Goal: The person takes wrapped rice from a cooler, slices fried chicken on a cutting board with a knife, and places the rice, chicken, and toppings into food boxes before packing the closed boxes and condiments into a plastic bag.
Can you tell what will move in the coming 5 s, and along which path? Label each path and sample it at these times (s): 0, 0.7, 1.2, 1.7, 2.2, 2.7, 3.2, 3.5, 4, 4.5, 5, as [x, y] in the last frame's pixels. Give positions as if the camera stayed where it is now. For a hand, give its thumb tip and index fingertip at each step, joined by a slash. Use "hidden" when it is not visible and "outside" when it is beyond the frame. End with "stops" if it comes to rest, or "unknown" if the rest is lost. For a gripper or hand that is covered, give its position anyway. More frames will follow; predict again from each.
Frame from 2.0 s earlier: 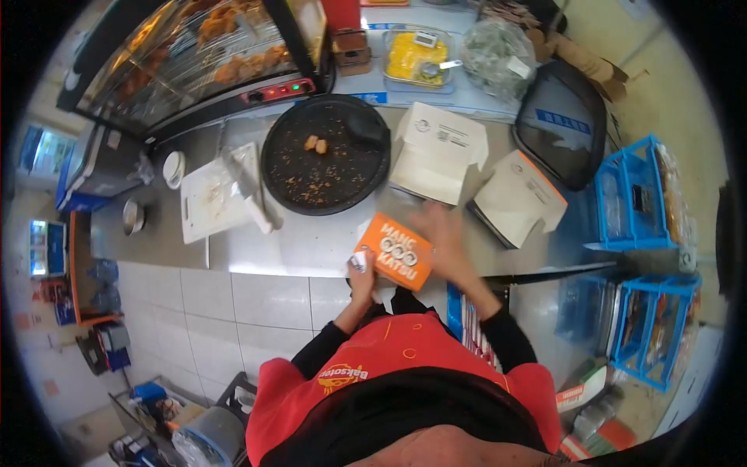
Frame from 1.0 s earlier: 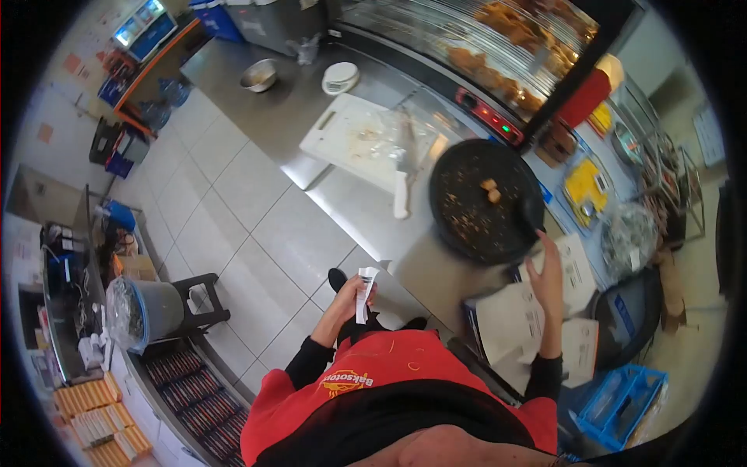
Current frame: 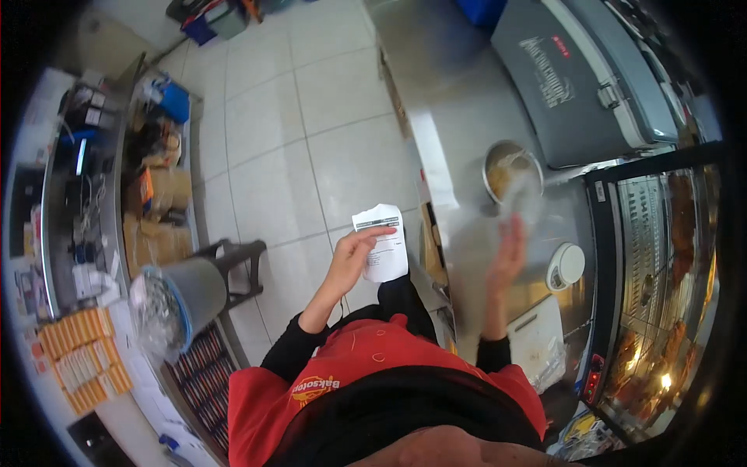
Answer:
white paper receipt: [382, 242] [347, 12] [392, 12] outside hidden hidden hidden hidden hidden hidden hidden
gray cooler with hinged lid: [584, 82] [584, 82] [584, 82] [585, 64] [614, 67] [616, 69] [609, 71] [611, 70] stops
wrapped rice portion: hidden hidden hidden hidden [657, 100] [654, 103] [465, 92] [468, 98] stops
wrapped rice portion: hidden hidden hidden hidden [644, 110] [644, 110] [644, 110] [644, 110] [647, 115] [643, 125] [644, 118]
left hand: [371, 240]/[392, 234] [351, 17]/[349, 10] [387, 20]/[391, 11] outside unknown
right hand: [511, 238]/[516, 217] [375, 8]/[378, 3] outside [619, 84]/[628, 74] [666, 103]/[672, 122] [652, 100]/[667, 122] [457, 93]/[470, 91] [594, 45]/[604, 47] [643, 110]/[654, 129] [646, 120]/[648, 128] [646, 110]/[642, 126]

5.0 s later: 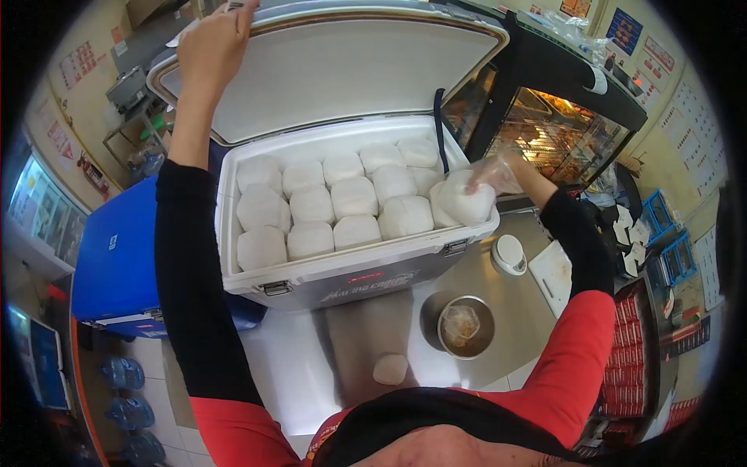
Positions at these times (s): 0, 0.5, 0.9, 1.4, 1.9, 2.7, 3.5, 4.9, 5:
white paper receipt: [187, 33] [228, 22] [224, 21] [188, 38] [179, 45] [180, 41] [198, 28] stops
wrapped rice portion: [467, 196] [509, 190] [456, 185] [423, 202] [457, 154] [425, 196] [375, 242] [388, 335] [388, 335]
left hand: [252, 7]/[235, 19] [270, 43]/[247, 29] [269, 44]/[245, 31] [267, 29]/[248, 18] [265, 22]/[244, 20] [264, 16]/[244, 17] [266, 28]/[248, 21] [267, 22]/[250, 15] [268, 22]/[251, 15]
right hand: [467, 194]/[460, 192] [526, 175]/[502, 164] [456, 179]/[452, 176] [415, 198]/[411, 200] [451, 142]/[429, 147] [410, 182]/[405, 188] [365, 230]/[357, 234] [426, 173]/[420, 156] [430, 152]/[428, 137]

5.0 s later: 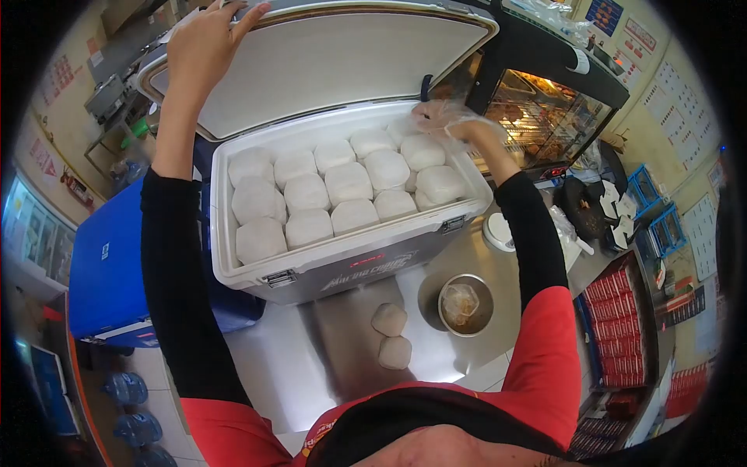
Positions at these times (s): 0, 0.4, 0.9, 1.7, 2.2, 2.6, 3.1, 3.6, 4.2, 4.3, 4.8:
white paper receipt: [193, 19] [175, 30] hidden hidden hidden hidden [249, 185] [381, 357] [379, 379] [378, 379] [290, 296]
gray cooler with hinged lid: [344, 166] [342, 166] [342, 167] [339, 170] [341, 164] [342, 165] [352, 210] [343, 220] [343, 220] [343, 220] [351, 216]
wrapped rice portion: [423, 152] [423, 152] [417, 150] [425, 346] stops
wrapped rice portion: [441, 184] [437, 186] [439, 186] [439, 186] [442, 185] [461, 170] [457, 359] [436, 350] [435, 356] [438, 355] [428, 348]
left hand: [266, 11]/[245, 5] [266, 3]/[243, 4] [265, 1]/[243, 2] [262, 7]/[241, 6] [262, 20]/[243, 6] [264, 36]/[241, 19] [312, 220]/[292, 186] [402, 360]/[380, 345] [402, 365]/[383, 348] [403, 364]/[385, 349] [306, 277]/[287, 263]
right hand: [422, 135]/[418, 120] [433, 184]/[444, 168] [412, 164]/[417, 132] [422, 355]/[428, 328] [432, 169]/[433, 158] [471, 194]/[457, 160] [467, 348]/[454, 345] [439, 344]/[437, 341] [433, 351]/[434, 343] [441, 347]/[437, 343] [426, 347]/[440, 329]

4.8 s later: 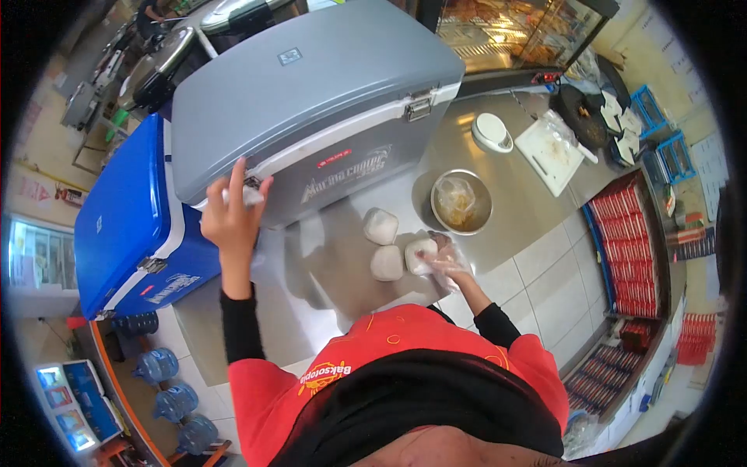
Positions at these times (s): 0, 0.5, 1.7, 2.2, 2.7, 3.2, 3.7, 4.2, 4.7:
white paper receipt: [243, 196] [198, 158] [127, 20] [180, 133] [367, 238] [389, 251] [490, 258] [589, 175] [621, 117]
gray cooler with hinged lid: [317, 123] [316, 117] [302, 77] [318, 111] [323, 120] stops
wrapped rice portion: [386, 264] [388, 265] [362, 88] [360, 82] hidden hidden hidden hidden hidden
wrapped rice portion: [381, 226] [381, 226] [381, 226] [381, 226] [384, 227] [397, 237] [489, 238] [584, 162] [620, 110]
wrapped rice portion: [418, 258] hidden [419, 254] [419, 254] [413, 257] [426, 265] [621, 222] [627, 148] hidden
wrapped rice portion: [424, 255] hidden [422, 251] [422, 251] [421, 251] [435, 264] [625, 233] [629, 148] [641, 144]
left hand: [258, 177]/[232, 162] [213, 126]/[200, 100] [158, 3]/[142, 3] [204, 115]/[178, 103] [385, 225]/[366, 214] [403, 236]/[392, 226] [485, 232]/[489, 234] [587, 155]/[581, 158] [624, 114]/[619, 105]
right hand: [421, 254]/[435, 234] [393, 268]/[400, 248] [384, 79]/[376, 65] [435, 219]/[438, 208] [413, 262]/[426, 237] [438, 266]/[431, 257] [629, 232]/[623, 226] [630, 146]/[629, 144] [645, 144]/[642, 142]

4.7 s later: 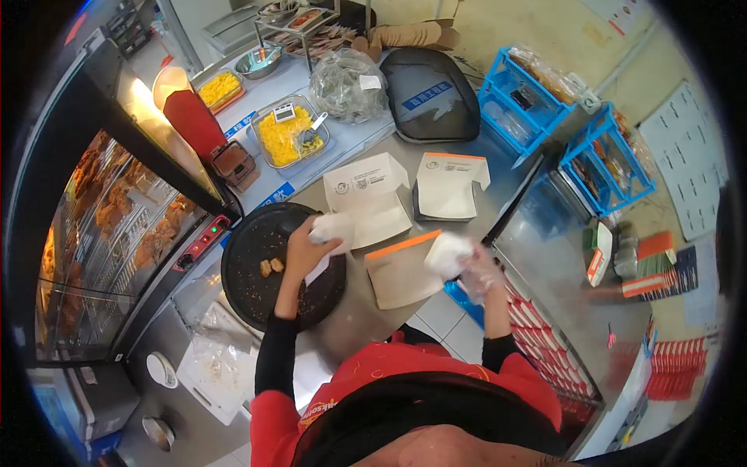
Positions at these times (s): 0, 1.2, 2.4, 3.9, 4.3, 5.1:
white paper receipt: [317, 266] [272, 394] [195, 406] [187, 427] [181, 411] [182, 407]
sliding glass warmer door: [134, 204] [120, 225] [70, 309] stops
clear plastic sheet: [222, 350] [222, 350] [222, 350] [190, 262] [209, 191] hidden
left hand: [338, 242]/[327, 218] [260, 389]/[259, 379] [196, 409]/[191, 401] [187, 434]/[174, 419] [179, 418]/[166, 402] [177, 412]/[172, 403]
right hand: [455, 258]/[458, 241] [144, 212]/[136, 194] [133, 126]/[133, 114] [202, 248]/[199, 246] [214, 184]/[205, 171] [120, 118]/[119, 109]

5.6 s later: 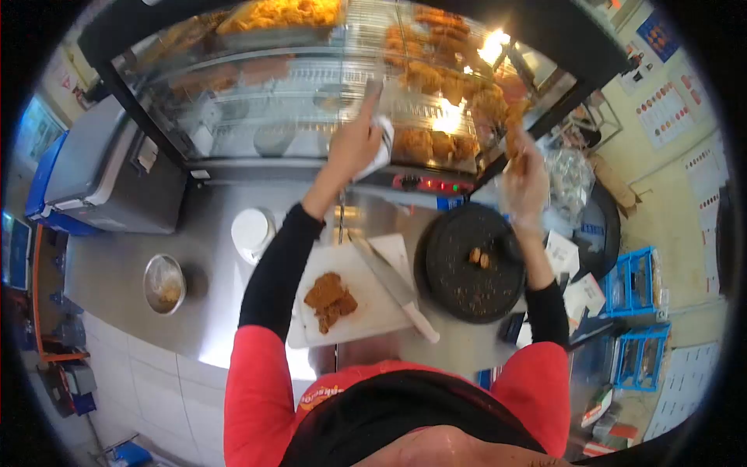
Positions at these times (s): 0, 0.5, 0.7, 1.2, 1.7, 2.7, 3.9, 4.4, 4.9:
white paper receipt: [378, 146] [418, 155] [454, 166] [472, 165] [305, 238] [377, 253] [399, 246] [392, 236] [239, 251]
white-handled knife: [394, 288] [394, 288] [386, 270] [430, 315] [377, 284] [379, 307] [401, 298] [385, 296] [388, 261]
sliding glass warmer door: [298, 88] [367, 121] [406, 121] [426, 128] [419, 147] stops
long fried chicken piece: [515, 140] [387, 281] [388, 296] stops
left hand: [375, 127]/[375, 91] [428, 136]/[437, 107] [466, 148]/[473, 119] [487, 151]/[495, 121] [324, 248]/[319, 224] [380, 257]/[377, 244] [401, 248]/[401, 232] [394, 239]/[394, 227] [225, 242]/[225, 222]
right hand: [516, 160]/[519, 140] [384, 316]/[374, 305] [409, 319]/[401, 302] [444, 344]/[445, 323] [403, 326]/[403, 317] [401, 329]/[405, 321] [412, 331]/[416, 316] [403, 313]/[404, 304] [403, 289]/[407, 273]

